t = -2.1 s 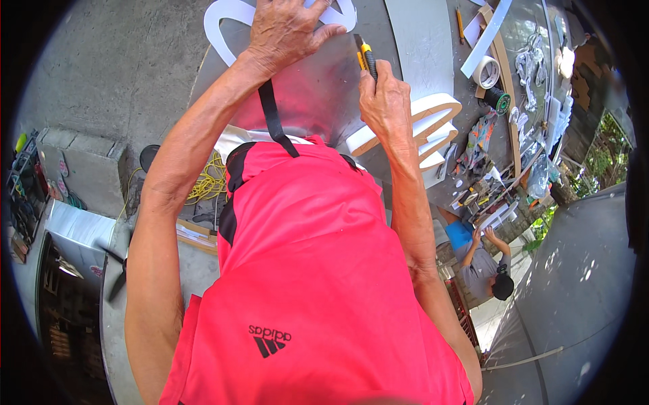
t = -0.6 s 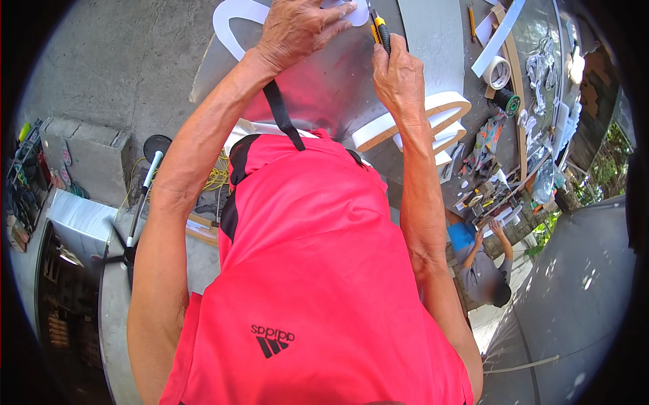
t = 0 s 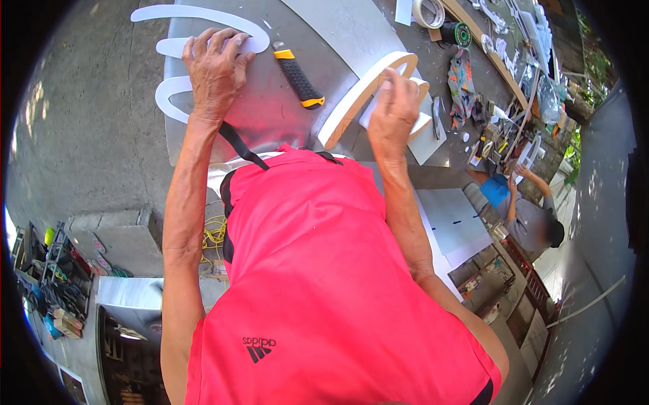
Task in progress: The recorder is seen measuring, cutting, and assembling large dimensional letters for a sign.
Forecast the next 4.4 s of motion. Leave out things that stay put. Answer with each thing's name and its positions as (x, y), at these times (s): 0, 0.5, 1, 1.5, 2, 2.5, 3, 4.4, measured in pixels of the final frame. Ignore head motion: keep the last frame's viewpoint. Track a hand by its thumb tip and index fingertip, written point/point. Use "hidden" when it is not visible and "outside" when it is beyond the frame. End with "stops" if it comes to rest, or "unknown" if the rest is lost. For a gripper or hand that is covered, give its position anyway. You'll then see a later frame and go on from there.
flat white letter cutout: (188, 48) (190, 51) (185, 58) (198, 53) (201, 49) outside outside hidden
gray sandpaper stick: (437, 117) (446, 111) (296, 55) (243, 36) (252, 31) (325, 3) outside (429, 5)
left hand: (249, 53)/(245, 36) (247, 67)/(249, 50) (237, 82)/(229, 62) (262, 103)/(261, 92) (254, 67)/(259, 62) (251, 14)/outside outside outside
right hand: (388, 87)/(392, 74) (441, 120)/(447, 112) (290, 67)/(296, 59) (246, 45)/(260, 33) (253, 47)/(268, 37) outside outside (425, 21)/outside

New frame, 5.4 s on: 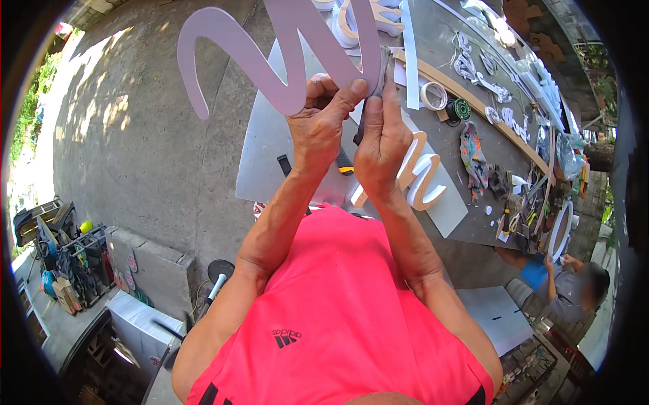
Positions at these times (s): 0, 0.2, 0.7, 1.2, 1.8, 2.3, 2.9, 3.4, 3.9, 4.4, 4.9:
flat white letter cutout: (287, 38) (286, 33) (300, 44) (329, 71) (284, 130) (281, 132) (263, 141) (264, 138) (267, 130) (263, 124) (266, 139)
gray sandpaper stick: (375, 86) (378, 79) (385, 64) (400, 80) (382, 122) (349, 127) (345, 138) (336, 155) (336, 155) (332, 134) (337, 116)
left hand: (362, 86)/(355, 86) (362, 79)/(355, 81) (352, 77)/(349, 76) (358, 135)/(353, 118) (343, 122)/(342, 119) (333, 136)/(337, 133) (317, 144)/(311, 143) (321, 155)/(318, 152) (318, 150)/(318, 147) (318, 133)/(315, 132) (326, 126)/(322, 128)
right hand: (377, 86)/(387, 53) (372, 93)/(387, 62) (384, 75)/(392, 52) (387, 89)/(394, 71) (381, 118)/(374, 99) (353, 139)/(354, 114) (347, 155)/(344, 131) (337, 164)/(332, 140) (337, 163)/(334, 140) (335, 152)/(334, 126) (337, 138)/(339, 113)

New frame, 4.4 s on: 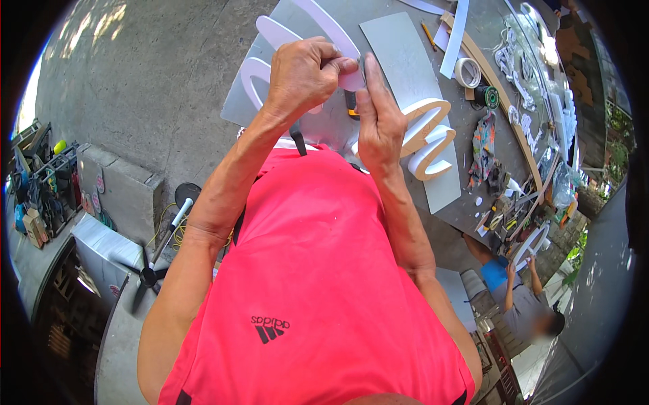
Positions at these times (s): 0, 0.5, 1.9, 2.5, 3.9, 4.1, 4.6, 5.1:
flat white letter cutout: (282, 36) (280, 54) (281, 36) (284, 28) (266, 42) (261, 43) (273, 32) (280, 37)
gray sandpaper stick: (365, 71) (379, 53) (381, 38) (376, 40) (350, 80) (376, 64) (363, 29) (368, 35)
left hand: (346, 64)/(342, 63) (359, 59)/(352, 61) (358, 43)/(359, 43) (358, 50)/(354, 49) (338, 38)/(332, 44) (338, 31)/(330, 40) (354, 36)/(351, 36) (352, 43)/(349, 45)
right hand: (362, 92)/(371, 63) (371, 77)/(382, 50) (376, 62)/(389, 32) (384, 65)/(389, 34) (357, 96)/(368, 65) (366, 86)/(377, 56) (366, 59)/(377, 26) (368, 60)/(376, 28)

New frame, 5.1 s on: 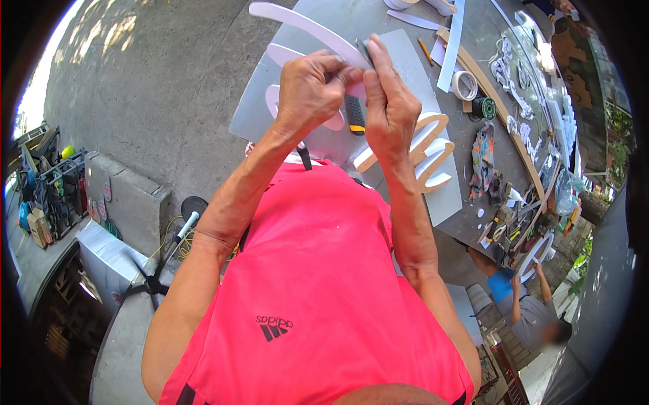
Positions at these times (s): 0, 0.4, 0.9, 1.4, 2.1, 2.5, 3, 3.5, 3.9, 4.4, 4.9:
flat white letter cutout: (284, 57) (272, 51) (282, 55) (287, 63) (303, 54) (330, 56) (357, 59) stops
gray sandpaper stick: (364, 54) (387, 89) (354, 60) (353, 62) (380, 105) (383, 116) (403, 116) (403, 119) (403, 120) (408, 120) (409, 119)
left hand: (350, 62)/(348, 64) (341, 60)/(337, 58) (343, 68)/(345, 70) (351, 70)/(349, 71) (357, 91)/(349, 86) (366, 114)/(358, 102) (278, 55)/(265, 38) (281, 70)/(287, 58) (278, 71)/(285, 60) (275, 72)/(284, 58) (272, 73)/(283, 61)
right hand: (365, 77)/(371, 47) (381, 106)/(388, 77) (358, 91)/(364, 61) (363, 80)/(361, 54) (382, 100)/(375, 84) (373, 111)/(378, 93) (394, 111)/(399, 95) (394, 114)/(398, 97) (394, 114)/(398, 98) (401, 113)/(406, 96) (401, 114)/(405, 94)

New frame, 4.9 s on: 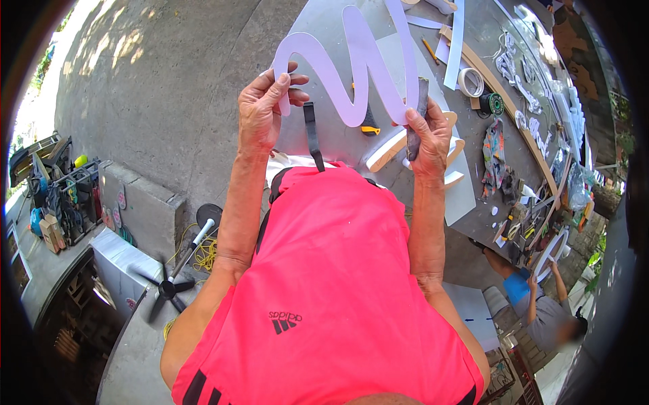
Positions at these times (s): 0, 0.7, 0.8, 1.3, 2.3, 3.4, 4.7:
flat white letter cutout: (360, 59) (377, 68) (378, 67) (344, 66) (323, 56) (324, 60) (295, 50)
yellow and black utility knife: (367, 116) (367, 116) (367, 116) (367, 116) (367, 116) (388, 125) (396, 148)
gray sandpaper stick: (418, 116) (430, 115) (426, 113) (405, 110) (492, 118) hidden hidden
thick letter with brown face and white sides: (406, 150) (406, 150) (406, 150) (406, 150) (406, 150) (444, 160) (485, 161)
left hand: (283, 77)/(292, 65) (277, 78)/(292, 66) (279, 76)/(295, 64) (277, 71)/(287, 64) (293, 42)/(286, 24) (386, 149)/(399, 145) (282, 30)/(286, 14)
right hand: (410, 112)/(412, 93) (424, 114)/(425, 94) (421, 113)/(421, 94) (398, 107)/(400, 89) (488, 125)/(499, 120) (463, 180)/(485, 166) (493, 171)/(514, 159)

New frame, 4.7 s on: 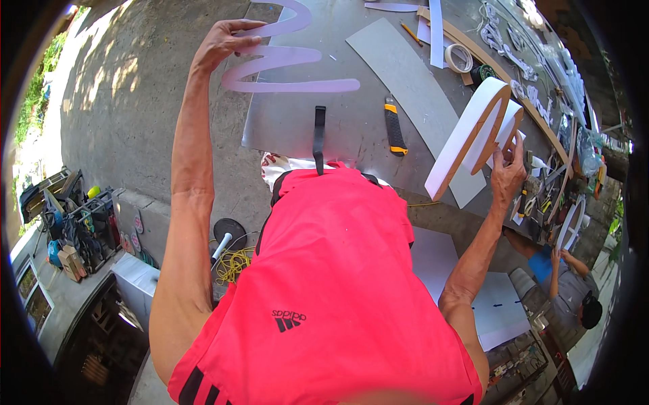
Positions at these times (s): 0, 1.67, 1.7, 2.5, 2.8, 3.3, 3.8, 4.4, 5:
thick letter with brown face and white sides: (482, 132) (309, 64) (307, 62) (320, 64) (319, 63) (315, 48) (307, 36) (286, 35) (308, 49)
long gray sheet offcut: (416, 91) (416, 91) (416, 91) (445, 107) stops
left hand: (261, 39)/(264, 24) (299, 61)/(285, 48) (299, 62)/(285, 48) (296, 72)/(279, 53) (296, 70)/(279, 56) (293, 70)/(278, 57) (299, 80)/(278, 62) (303, 88)/(284, 69) (295, 85)/(282, 80)
right hand: (496, 144)/(515, 129) (347, 65)/(349, 45) (347, 61)/(350, 41) (408, 76)/(417, 68) (376, 66)/(383, 60) (371, 66)/(375, 55) (373, 65)/(378, 57) (380, 67)/(382, 65) (373, 62)/(377, 55)

